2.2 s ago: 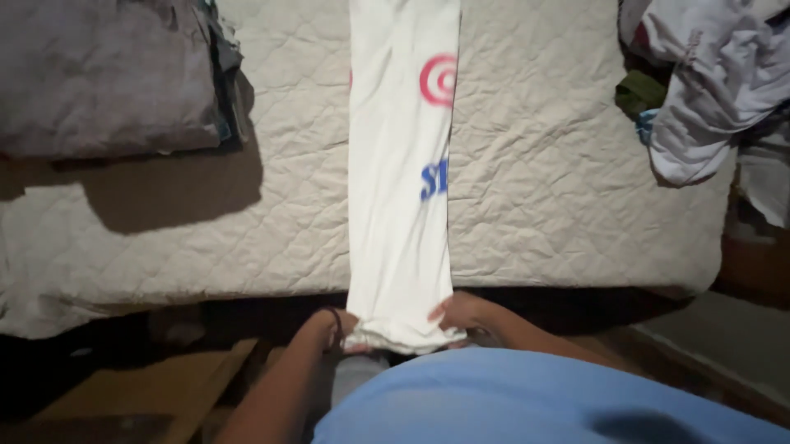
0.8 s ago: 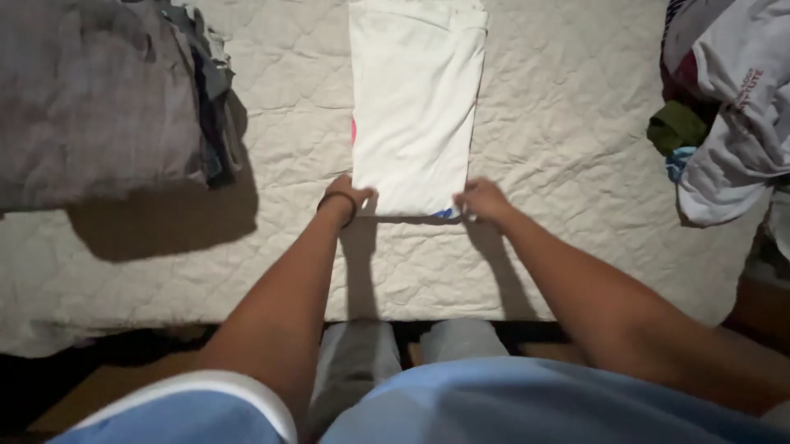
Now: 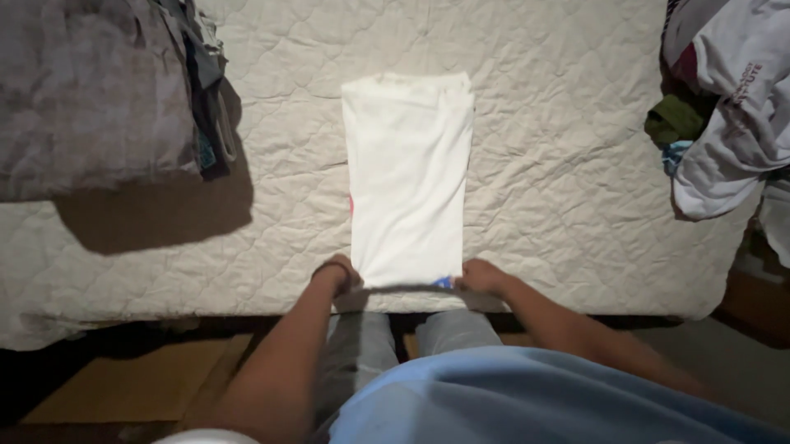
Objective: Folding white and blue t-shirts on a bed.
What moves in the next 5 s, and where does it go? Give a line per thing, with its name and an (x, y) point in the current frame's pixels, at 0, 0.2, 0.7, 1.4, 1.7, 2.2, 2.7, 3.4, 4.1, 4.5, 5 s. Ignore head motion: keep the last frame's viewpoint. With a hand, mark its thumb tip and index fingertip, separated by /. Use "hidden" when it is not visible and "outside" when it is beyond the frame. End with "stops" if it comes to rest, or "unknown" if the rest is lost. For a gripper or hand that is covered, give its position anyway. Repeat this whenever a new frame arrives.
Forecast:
white t-shirt with red target and blue print: (407, 185) (407, 194) (405, 186) (416, 184) (424, 193) (401, 235) (362, 260) (128, 71) outside outside outside
left hand: (363, 277)/(353, 273) (364, 274)/(351, 272) (377, 170)/(361, 161) (373, 191)/(377, 151) (369, 206)/(364, 179) (332, 174)/(345, 162) (315, 269)/(280, 219) outside outside outside outside
right hand: (453, 285)/(463, 283) (451, 290)/(464, 280) (449, 172)/(456, 179) (459, 204)/(457, 156) (482, 214)/(483, 189) (493, 230)/(530, 185) (409, 245)/(418, 195) outside outside outside outside

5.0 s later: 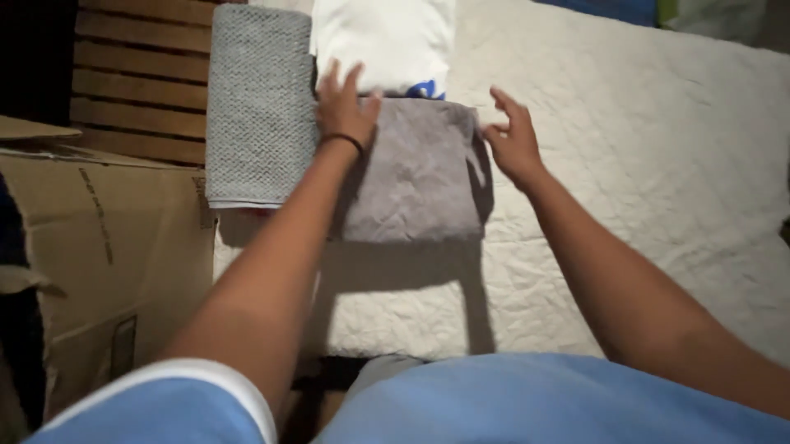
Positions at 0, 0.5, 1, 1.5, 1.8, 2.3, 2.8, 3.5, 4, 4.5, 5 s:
white t-shirt with maroon trim: outside outside outside outside outside outside outside outside outside (682, 249) (633, 255)
left hand: (381, 97)/(362, 63) (526, 237)/(520, 228) (648, 293)/(635, 289) (765, 315)/(746, 310) outside/(780, 313) outside outside outside outside outside outside
right hand: (485, 127)/(497, 87) (583, 256)/(578, 240) (738, 330)/(722, 313) outside outside outside outside outside outside outside outside

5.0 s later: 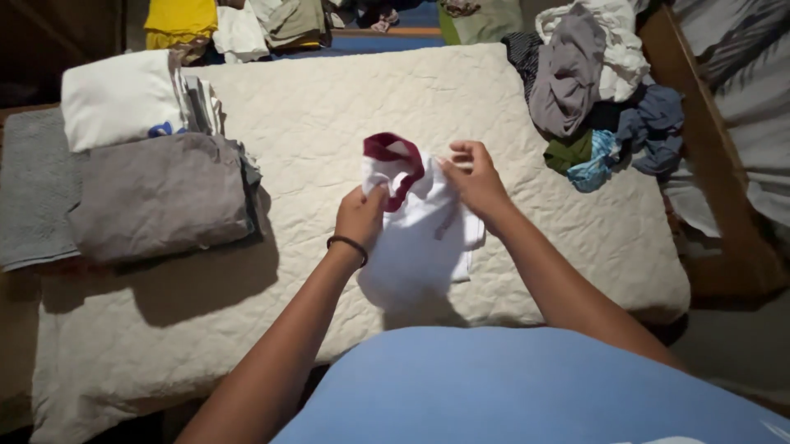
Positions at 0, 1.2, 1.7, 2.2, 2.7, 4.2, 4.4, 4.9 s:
white t-shirt with maroon trim: (417, 222) (403, 243) (386, 247) (406, 293) (386, 231) (383, 223) (383, 223) (377, 228)
left hand: (385, 189)/(391, 200) (285, 211)/(283, 203) (306, 230)/(307, 217) (303, 331)/(328, 308) (280, 189)/(280, 185) (306, 170)/(291, 170) (323, 219)/(315, 224) (340, 269)/(314, 271)
right hand: (446, 160)/(450, 154) (458, 221)/(464, 202) (461, 236)/(463, 224) (471, 244)/(494, 260) (469, 189)/(481, 170) (458, 147)/(462, 148) (444, 192)/(447, 192) (449, 264)/(458, 264)

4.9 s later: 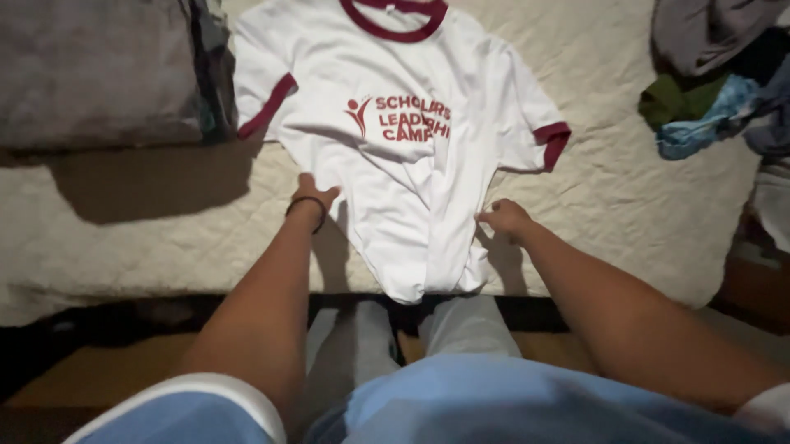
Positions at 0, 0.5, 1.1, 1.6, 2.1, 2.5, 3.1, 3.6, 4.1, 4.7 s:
white t-shirt with maroon trim: (397, 146) (396, 141) (389, 157) (462, 8) (425, 101) (426, 142) (415, 145) (412, 149) (414, 155) (417, 144)
left hand: (338, 191)/(305, 183) (326, 203)/(318, 210) (285, 247)/(277, 257) (314, 112)/(312, 129) (309, 201)/(302, 198) (331, 275)/(312, 266) (270, 275)/(266, 269) (304, 78)/(304, 106) (295, 91)/(297, 83) (288, 74)/(292, 85)
right hand: (478, 218)/(488, 218) (462, 220)/(462, 216) (488, 251)/(491, 254) (709, 13)/outside (556, 200)/(565, 208) (521, 263)/(527, 260) (551, 257)/(556, 254) (546, 78)/(543, 90) (554, 49)/(513, 60) (605, 54)/(640, 32)

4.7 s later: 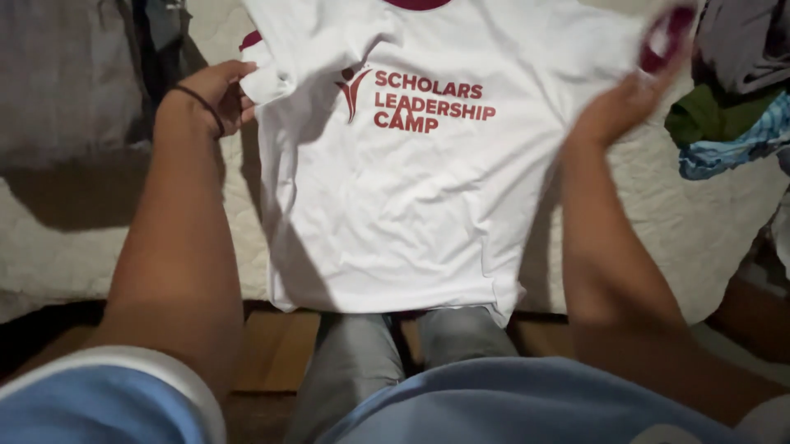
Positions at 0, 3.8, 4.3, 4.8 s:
left hand: (250, 61)/(256, 75) (324, 306)/(329, 297) (370, 304)/(372, 294) (370, 322)/(364, 311)

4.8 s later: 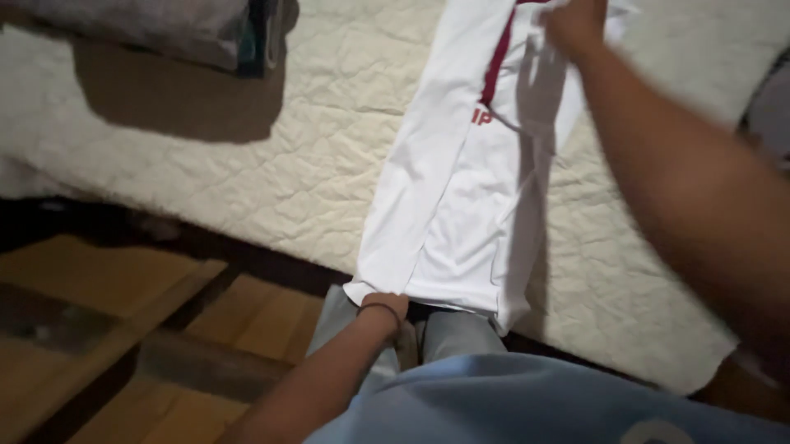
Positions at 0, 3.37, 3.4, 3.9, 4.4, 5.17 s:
white t-shirt with maroon trim: (469, 160) (497, 118) (497, 115) (485, 126) (487, 135) (458, 124)
left hand: (401, 316)/(396, 305) (582, 3)/outside (582, 3)/outside (535, 58)/(515, 48) (520, 44)/(513, 31) (398, 221)/(380, 213)
right hand: (543, 24)/(547, 17) (436, 265)/(444, 247) (432, 267)/(439, 251) (487, 247)/(496, 246) (486, 279)/(508, 264) (560, 31)/(565, 28)

